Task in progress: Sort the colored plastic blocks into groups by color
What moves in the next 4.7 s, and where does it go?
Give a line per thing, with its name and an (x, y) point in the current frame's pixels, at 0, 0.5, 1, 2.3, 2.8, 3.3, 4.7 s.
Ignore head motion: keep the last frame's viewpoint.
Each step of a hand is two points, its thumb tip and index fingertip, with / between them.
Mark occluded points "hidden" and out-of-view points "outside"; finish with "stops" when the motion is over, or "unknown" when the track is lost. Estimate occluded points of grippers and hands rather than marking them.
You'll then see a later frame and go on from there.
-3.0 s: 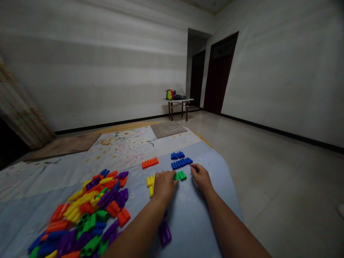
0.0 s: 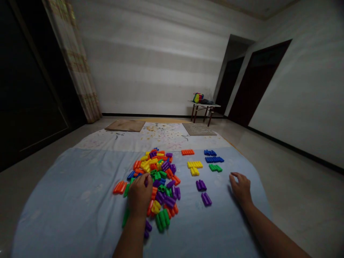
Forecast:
orange plastic block: (153, 193) (153, 193) (151, 191) (186, 155) stops
left hand: (149, 177)/(150, 176) (150, 178)/(148, 180) (153, 193)/(151, 188) (188, 159)/(185, 151) (188, 157)/(185, 157) (194, 165)/(191, 162) unknown
right hand: (231, 176)/(231, 174) (228, 176)/(227, 175) (231, 175)/(227, 173) (229, 160)/(226, 159) (228, 160)/(225, 159) (228, 160)/(225, 159) (226, 161)/(224, 161)

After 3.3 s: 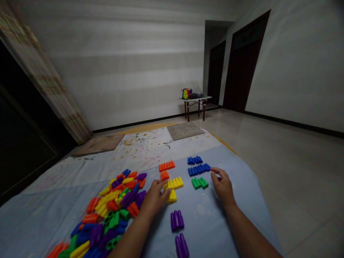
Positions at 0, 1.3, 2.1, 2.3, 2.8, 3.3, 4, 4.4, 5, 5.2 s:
yellow plastic block: hidden hidden (127, 218) (127, 221) (128, 220) (153, 203) (164, 201) (167, 200) stops

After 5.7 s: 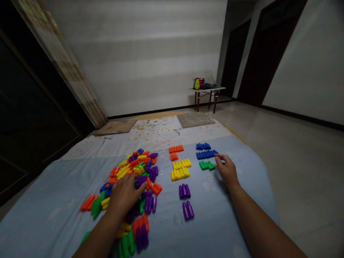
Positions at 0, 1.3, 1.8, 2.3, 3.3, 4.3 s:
purple three-peg block: (141, 182) (173, 212) (182, 210) stops
purple two-peg block: (150, 204) (150, 204) (150, 204) (150, 204) (160, 199) (160, 210)
left hand: (145, 182)/(139, 179) (167, 218)/(171, 198) (180, 221)/(183, 200) (155, 199)/(156, 188) (161, 194)/(162, 199) (159, 221)/(162, 203)

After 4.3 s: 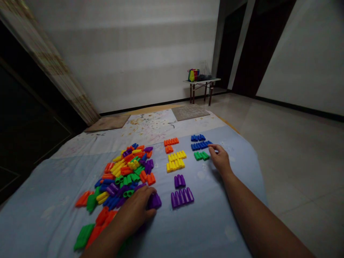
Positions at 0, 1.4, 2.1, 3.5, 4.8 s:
purple two-peg block: (155, 201) (173, 183) stops
purple two-peg block: hidden hidden hidden (109, 188) (170, 202)
left hand: (154, 211)/(157, 194) (162, 178)/(161, 173) (121, 195)/(124, 192) (117, 187)/(116, 184) (170, 211)/(171, 204)

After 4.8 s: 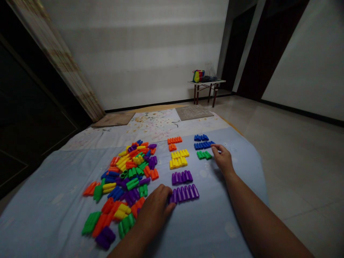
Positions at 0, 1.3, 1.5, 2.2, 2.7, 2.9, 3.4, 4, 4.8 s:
purple two-peg block: hidden hidden hidden (143, 183) (145, 178) (149, 177) (155, 186) (166, 195) (169, 195)
left hand: (173, 205)/(173, 199) (206, 219)/(209, 203) (200, 204)/(205, 197) (191, 180)/(193, 177) (148, 178)/(149, 179) (150, 173)/(151, 173) (158, 188)/(160, 181) (165, 204)/(170, 192) (168, 203)/(169, 192)
right hand: (213, 147)/(211, 146) (213, 147)/(211, 147) (213, 147)/(211, 146) (212, 148)/(211, 147) (212, 148)/(210, 147) (212, 148)/(210, 147) (212, 147)/(210, 147) (212, 147)/(210, 147) (203, 198)/(200, 187)

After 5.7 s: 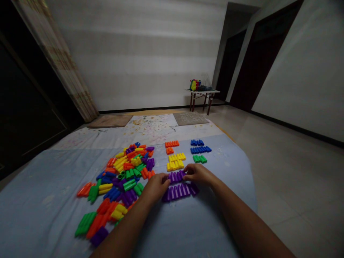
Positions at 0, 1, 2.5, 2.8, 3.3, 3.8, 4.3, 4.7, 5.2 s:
green plastic block: hidden (128, 183) (166, 168) (187, 157) (191, 158) (195, 158) stops
left hand: (171, 181)/(173, 179) (131, 187)/(132, 181) (168, 173)/(166, 169) (187, 161)/(186, 158) (191, 161)/(192, 154) (195, 162)/(196, 158) (170, 150)/(167, 147) (120, 170)/(120, 170) (105, 183)/(108, 180)
right hand: (184, 179)/(183, 174) (205, 154)/(204, 158) (223, 144)/(218, 147) (222, 146)/(218, 150) (222, 147)/(218, 150) (220, 146)/(216, 151) (208, 160)/(208, 155) (209, 160)/(209, 156) (212, 157)/(212, 158)

